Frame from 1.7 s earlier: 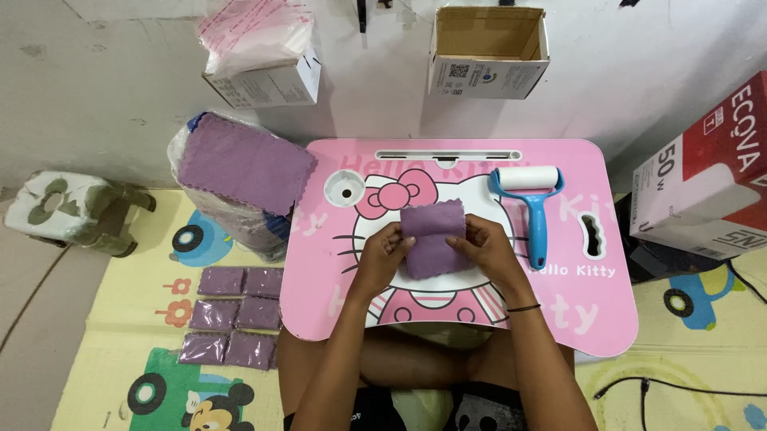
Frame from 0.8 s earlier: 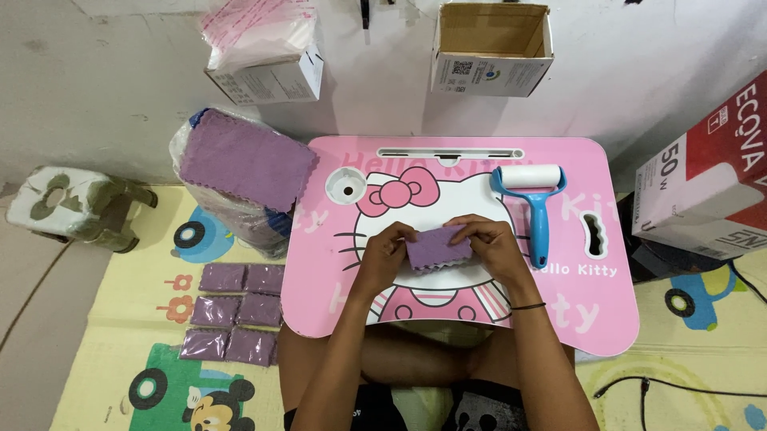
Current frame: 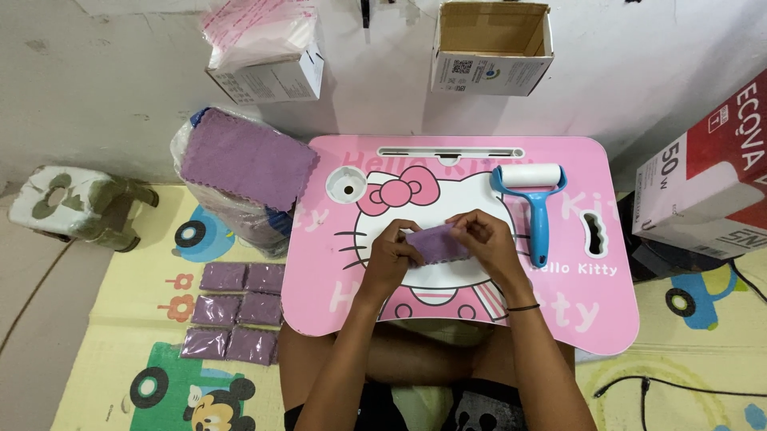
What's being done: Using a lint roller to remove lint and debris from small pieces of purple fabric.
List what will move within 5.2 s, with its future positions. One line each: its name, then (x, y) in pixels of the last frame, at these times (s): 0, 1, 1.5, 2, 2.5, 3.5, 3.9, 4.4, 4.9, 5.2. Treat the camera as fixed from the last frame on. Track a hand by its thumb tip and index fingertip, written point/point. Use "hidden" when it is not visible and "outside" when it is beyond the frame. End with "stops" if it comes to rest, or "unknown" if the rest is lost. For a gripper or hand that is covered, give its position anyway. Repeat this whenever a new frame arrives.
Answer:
small purple cloth: (437, 244) (443, 236) (436, 239) (431, 237) (426, 237) (433, 238) (428, 257) stops
blue-handled lint roller: (532, 193) (532, 193) (512, 199) (456, 233) (471, 235) (495, 240) (510, 244) (456, 240) (451, 239) (439, 242)
left hand: (413, 256)/(425, 268) (413, 244)/(425, 230) (408, 238)/(416, 231) (412, 243)/(417, 233) (413, 242)/(418, 232) (419, 242)/(413, 232) (410, 234)/(412, 227) (410, 232)/(414, 231) (390, 230)/(398, 215) (390, 232)/(399, 215)
right hand: (452, 232)/(451, 231) (497, 218)/(511, 202) (530, 202)/(522, 210) (479, 234)/(471, 241) (496, 237)/(490, 244) (519, 240)/(524, 253) (537, 246)/(536, 258) (472, 239)/(474, 245) (469, 236)/(471, 243) (463, 237)/(461, 245)

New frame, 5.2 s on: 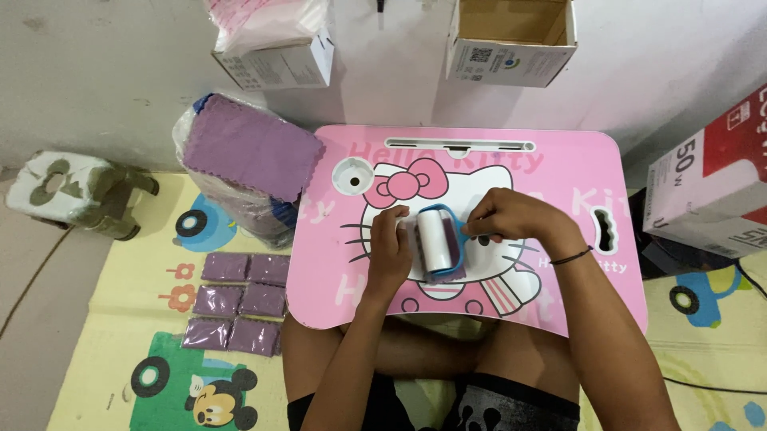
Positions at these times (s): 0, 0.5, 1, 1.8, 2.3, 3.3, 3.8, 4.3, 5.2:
small purple cloth: (448, 251) (448, 251) (448, 251) (449, 254) (458, 203) (438, 247) (428, 243) (424, 241) (419, 250)
blue-handled lint roller: (451, 238) (457, 239) (446, 251) (517, 212) (520, 212) (494, 226) (477, 240) (475, 240) (503, 247)
left hand: (399, 227)/(408, 210) (405, 223)/(405, 209) (399, 224)/(406, 210) (418, 228)/(417, 229) (422, 209)/(418, 204) (410, 239)/(418, 225) (411, 243)/(416, 228) (408, 243)/(415, 229) (399, 244)/(419, 219)
right hand: (473, 234)/(471, 242) (476, 236)/(477, 244) (463, 252)/(459, 251) (535, 216)/(528, 231) (536, 217)/(531, 233) (512, 235)/(512, 249) (503, 244)/(504, 256) (499, 240)/(504, 252) (521, 247)/(543, 271)

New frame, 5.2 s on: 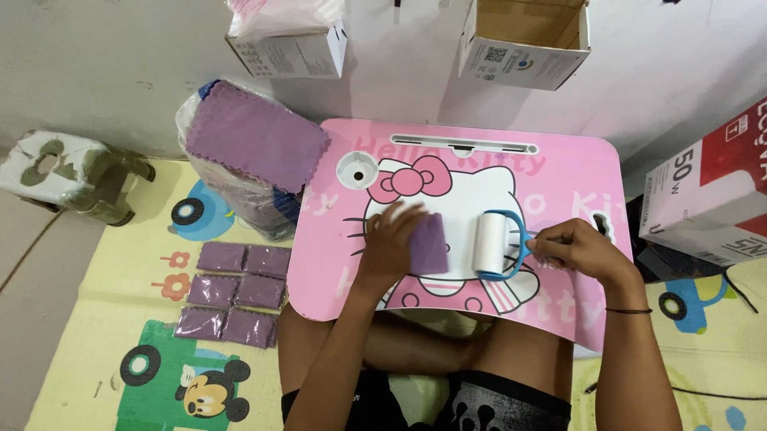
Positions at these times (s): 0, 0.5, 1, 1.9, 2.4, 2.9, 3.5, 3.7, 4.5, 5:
small purple cloth: (428, 243) (428, 242) (421, 240) (421, 243) (411, 243) (429, 242) (438, 215) (436, 235) (446, 238) (441, 239)
blue-handled lint roller: (509, 244) (468, 236) (459, 233) (472, 229) (444, 242) (503, 237) (516, 233) (517, 235) (445, 235) (497, 241)
left hand: (405, 238)/(427, 213) (415, 236)/(416, 221) (389, 219)/(398, 204) (384, 226)/(400, 211) (391, 227)/(400, 216) (402, 227)/(396, 229) (423, 231)/(430, 229) (415, 257)/(426, 248) (410, 242)/(411, 220) (406, 240)/(414, 223)
right hand: (527, 244)/(548, 268) (488, 236)/(491, 246) (481, 233)/(485, 244) (496, 234)/(497, 245) (464, 247)/(465, 259) (526, 245)/(525, 259) (537, 236)/(536, 254) (537, 239)/(538, 257) (465, 235)/(467, 247) (518, 245)/(518, 255)

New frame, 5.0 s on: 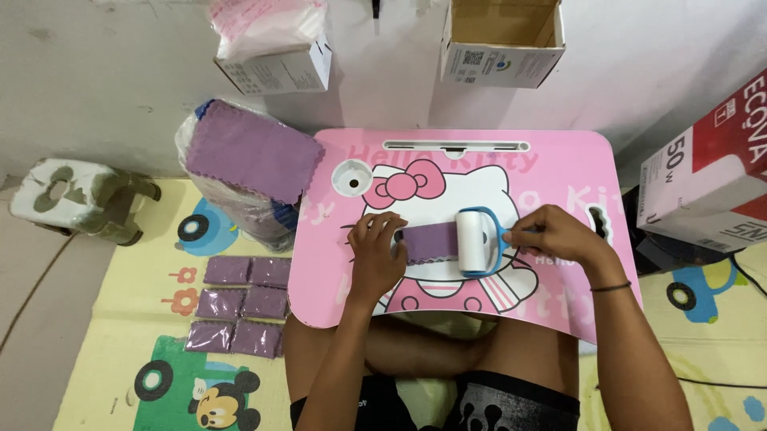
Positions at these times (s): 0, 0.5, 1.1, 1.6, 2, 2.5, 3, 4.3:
small purple cloth: (433, 242) (433, 248) (427, 241) (434, 246) (421, 238) (459, 235) stops
blue-handled lint roller: (489, 241) (567, 109) (482, 10) (513, 35) stops
left hand: (400, 244)/(406, 228) (398, 247)/(402, 232) (394, 236)/(393, 231) (399, 237)/(399, 232) (393, 234)/(390, 235) (416, 249)/(416, 252) (337, 168)/(335, 166) outside
right hand: (510, 243)/(511, 253) (590, 147)/(602, 122) (518, 6)/(532, 43) (495, 76)/(465, 55) (425, 254)/(441, 229) (468, 223)/(470, 198) (455, 233)/(448, 223) (462, 228)/(452, 221)

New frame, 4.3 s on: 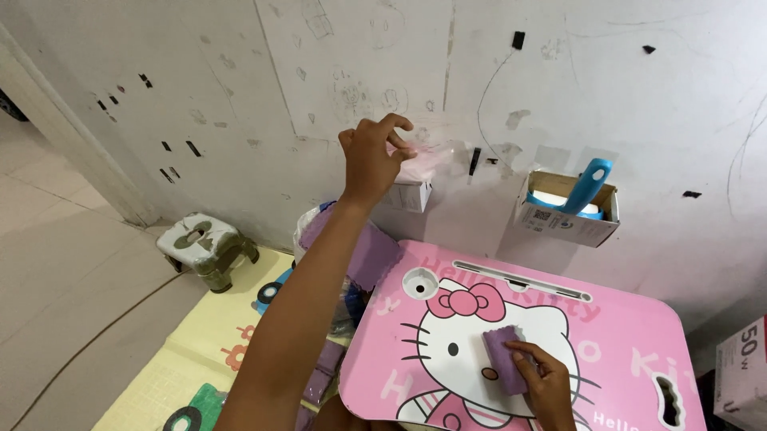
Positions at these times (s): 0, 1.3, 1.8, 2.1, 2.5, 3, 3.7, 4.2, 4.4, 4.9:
small purple cloth: (507, 358) (507, 351) (513, 346) (520, 348) (519, 347) (539, 349) (545, 345) (538, 343) (520, 347) (526, 351)
small clear plastic bag: (422, 153) (479, 253) (525, 356) (511, 363) (506, 363) (494, 341) (498, 336) (494, 353) (497, 358) (505, 368)
left hand: (411, 153)/(411, 132) (467, 254)/(484, 257) (540, 395)/(535, 398) (505, 367)/(501, 345) (500, 344)/(506, 346) (490, 341)/(487, 339) (477, 335)/(480, 332) (482, 359)/(484, 341) (485, 354)/(488, 342) (482, 353)/(489, 352)
right hand: (515, 355)/(507, 346) (521, 352)/(504, 349) (521, 351)/(521, 370) (524, 347)/(519, 353) (516, 358)/(519, 361) (560, 352)/(538, 345) (551, 359)/(548, 341) (540, 358)/(544, 338) (513, 360)/(524, 333) (526, 367)/(555, 335)

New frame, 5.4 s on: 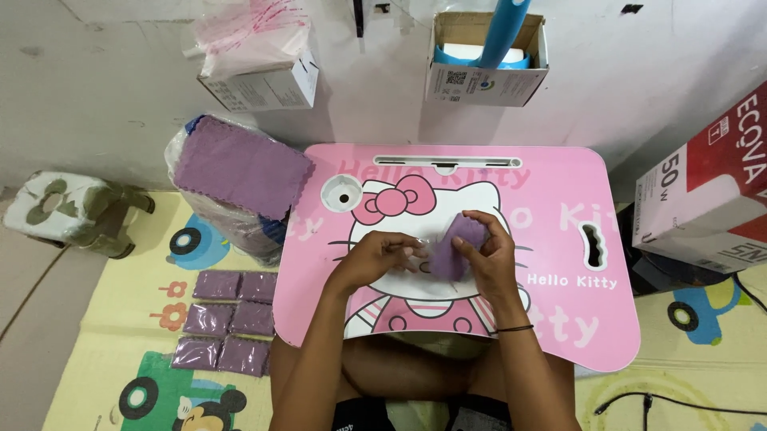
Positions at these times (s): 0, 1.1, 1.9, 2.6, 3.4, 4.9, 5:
small purple cloth: (457, 247) (453, 250) (449, 267) (443, 277) (451, 246) (429, 250) (428, 250)
small clear plastic bag: (439, 259) (441, 261) (444, 267) (440, 275) (443, 247) (431, 246) (430, 246)
left hand: (411, 251)/(424, 244) (424, 258)/(429, 262) (425, 242)/(435, 240) (424, 245)/(439, 241) (408, 229)/(417, 226) (421, 252)/(419, 222) (421, 253)/(418, 221)
right hand: (454, 241)/(467, 213) (447, 240)/(466, 224) (441, 246)/(444, 237) (441, 255)/(447, 231) (452, 245)/(467, 213) (436, 255)/(444, 249) (432, 260)/(440, 246)

